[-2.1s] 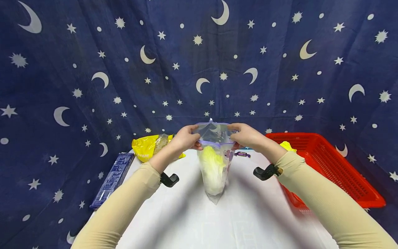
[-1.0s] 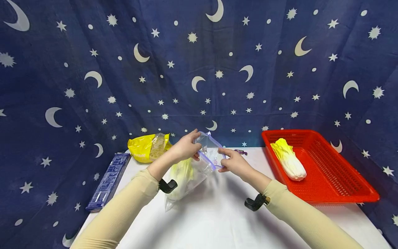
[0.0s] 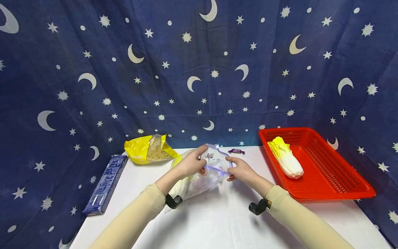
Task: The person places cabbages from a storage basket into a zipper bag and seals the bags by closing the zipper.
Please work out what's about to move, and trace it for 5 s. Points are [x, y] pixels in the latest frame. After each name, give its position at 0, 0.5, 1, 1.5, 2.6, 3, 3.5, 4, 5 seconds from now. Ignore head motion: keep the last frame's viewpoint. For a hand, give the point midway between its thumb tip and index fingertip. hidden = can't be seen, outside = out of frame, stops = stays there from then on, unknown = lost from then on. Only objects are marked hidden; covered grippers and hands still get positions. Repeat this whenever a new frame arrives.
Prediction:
left hand: [208, 154] [214, 157] [217, 161] stops
right hand: [229, 166] [230, 170] [232, 173] [239, 166] [292, 144] [293, 148] [293, 153] [292, 156] [293, 157]

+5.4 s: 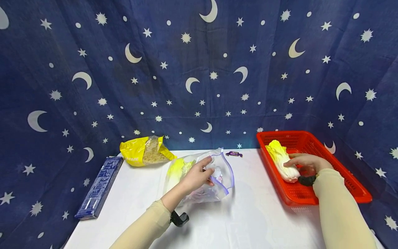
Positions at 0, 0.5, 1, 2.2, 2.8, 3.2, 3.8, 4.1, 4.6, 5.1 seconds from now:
napa cabbage: [283, 161] [282, 161] [281, 161] [289, 152] [286, 142] [277, 141] [261, 146] [252, 153] [244, 168] [242, 173]
right hand: [290, 161] [288, 161] [287, 161] [296, 152] [294, 142] [283, 140] [266, 147] [259, 156] [250, 168] [246, 172]

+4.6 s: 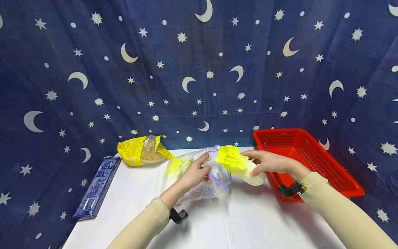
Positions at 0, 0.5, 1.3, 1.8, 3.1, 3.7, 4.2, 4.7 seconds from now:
napa cabbage: [241, 165] [239, 170] [234, 171] [234, 170] [227, 167] [225, 165] [222, 166] [222, 168]
left hand: [212, 161] [212, 162] [214, 163] [213, 161] [215, 162] [216, 166] stops
right hand: [247, 166] [242, 170] [234, 171] [233, 170] [228, 163] [227, 163] [225, 163] [224, 166]

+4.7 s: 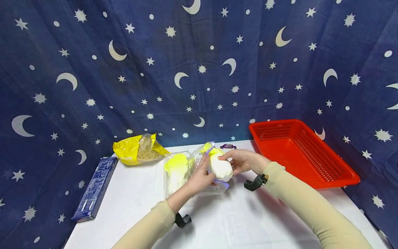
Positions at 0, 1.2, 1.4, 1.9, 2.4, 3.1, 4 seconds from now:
napa cabbage: [177, 174] [177, 174] [177, 174] [177, 174] [177, 174] [177, 174] [171, 186]
napa cabbage: [218, 163] [215, 166] [213, 167] [212, 167] [208, 168] [206, 166] [198, 161]
left hand: [213, 164] [213, 164] [214, 164] [210, 161] [211, 161] [206, 155] [189, 147]
right hand: [220, 161] [219, 169] [217, 171] [217, 168] [216, 173] [224, 170] [219, 156]

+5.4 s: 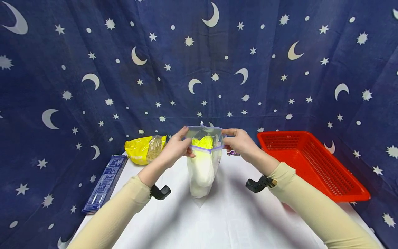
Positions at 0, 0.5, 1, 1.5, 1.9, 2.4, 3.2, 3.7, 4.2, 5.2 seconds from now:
clear zipper bag with purple seal: [204, 162] [210, 158] [212, 157] [212, 160] [212, 162] [211, 165] [218, 160] [218, 163] stops
napa cabbage: [199, 187] hidden hidden hidden hidden hidden [215, 179] [217, 184] [216, 185] [213, 186]
napa cabbage: [203, 160] [209, 159] [212, 158] [212, 162] [212, 164] [210, 166] [218, 163] [218, 166] [216, 167] [213, 168]
left hand: [191, 134] [194, 133] [198, 135] [200, 136] [202, 135] [189, 129] [186, 140] [185, 143] stops
right hand: [224, 138] [226, 131] [224, 131] [226, 134] [220, 157] [225, 157] [250, 142] [251, 138] [210, 135] [189, 144]

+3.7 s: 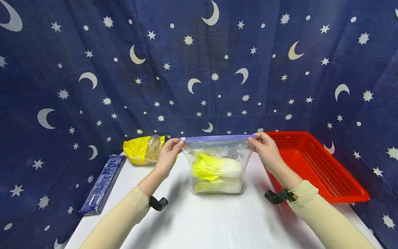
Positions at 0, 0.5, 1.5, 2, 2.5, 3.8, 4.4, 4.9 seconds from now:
right hand: [251, 138] [209, 135] [188, 144] [198, 144] [209, 144] [248, 142] [253, 138] unknown

